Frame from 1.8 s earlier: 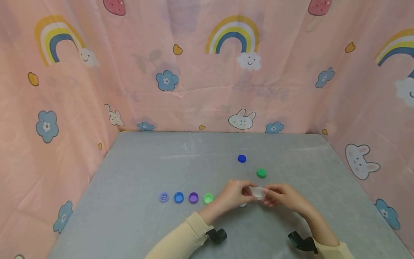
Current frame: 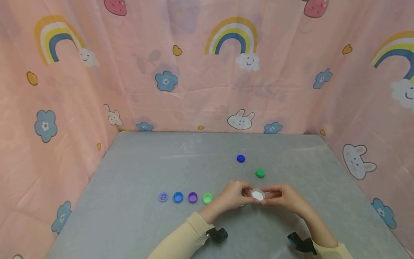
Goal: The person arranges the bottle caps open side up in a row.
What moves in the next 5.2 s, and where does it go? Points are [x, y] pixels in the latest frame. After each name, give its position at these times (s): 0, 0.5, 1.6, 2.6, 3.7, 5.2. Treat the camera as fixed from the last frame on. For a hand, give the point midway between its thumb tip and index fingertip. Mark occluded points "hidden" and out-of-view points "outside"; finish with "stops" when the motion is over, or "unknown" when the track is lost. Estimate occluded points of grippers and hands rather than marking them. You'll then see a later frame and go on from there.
white bottle cap: [257, 195] [258, 196] [256, 201] stops
dark green bottle cap: [260, 173] [260, 173] [260, 173] [260, 173] [261, 173] [265, 188]
left hand: [262, 197] [262, 196] [259, 200] [260, 178] [263, 175] [269, 189]
right hand: [266, 195] [267, 197] [266, 201] [270, 176] [267, 173] [271, 187]

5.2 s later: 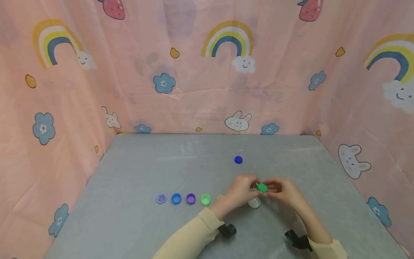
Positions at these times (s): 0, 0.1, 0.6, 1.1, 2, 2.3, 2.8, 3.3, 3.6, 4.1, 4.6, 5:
dark green bottle cap: [263, 188] [263, 188] [266, 190] [269, 192] [271, 194] [270, 194] [271, 195] [271, 199] [269, 201] stops
left hand: [267, 189] [267, 190] [271, 191] [274, 192] [276, 193] [274, 194] [275, 195] [275, 199] [274, 200] [274, 201] [261, 179] [251, 166]
right hand: [268, 187] [268, 188] [272, 189] [277, 190] [278, 191] [277, 194] [277, 195] [277, 200] [276, 201] [277, 201] [269, 181] [259, 164]

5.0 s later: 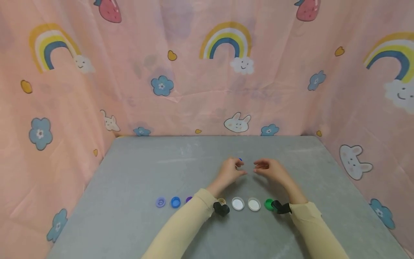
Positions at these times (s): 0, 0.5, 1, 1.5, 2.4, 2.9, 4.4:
dark blue bottle cap: [241, 160] [241, 160] [238, 161] [238, 162] [243, 166] [249, 173] [264, 185]
left hand: [250, 168] [245, 162] [243, 164] [243, 164] [247, 166] [252, 173] [267, 185]
right hand: [259, 166] [251, 161] [246, 161] [245, 161] [249, 166] [256, 173] [272, 184]

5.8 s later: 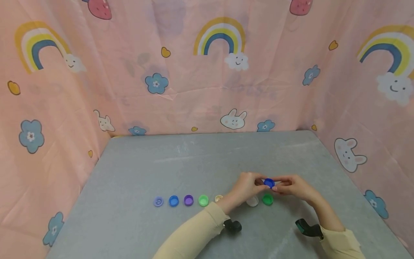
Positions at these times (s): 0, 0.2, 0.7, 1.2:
dark blue bottle cap: [269, 183] [272, 185] [280, 192] [282, 197]
left hand: [274, 183] [277, 185] [284, 192] [286, 197]
right hand: [277, 183] [279, 185] [287, 194] [289, 199]

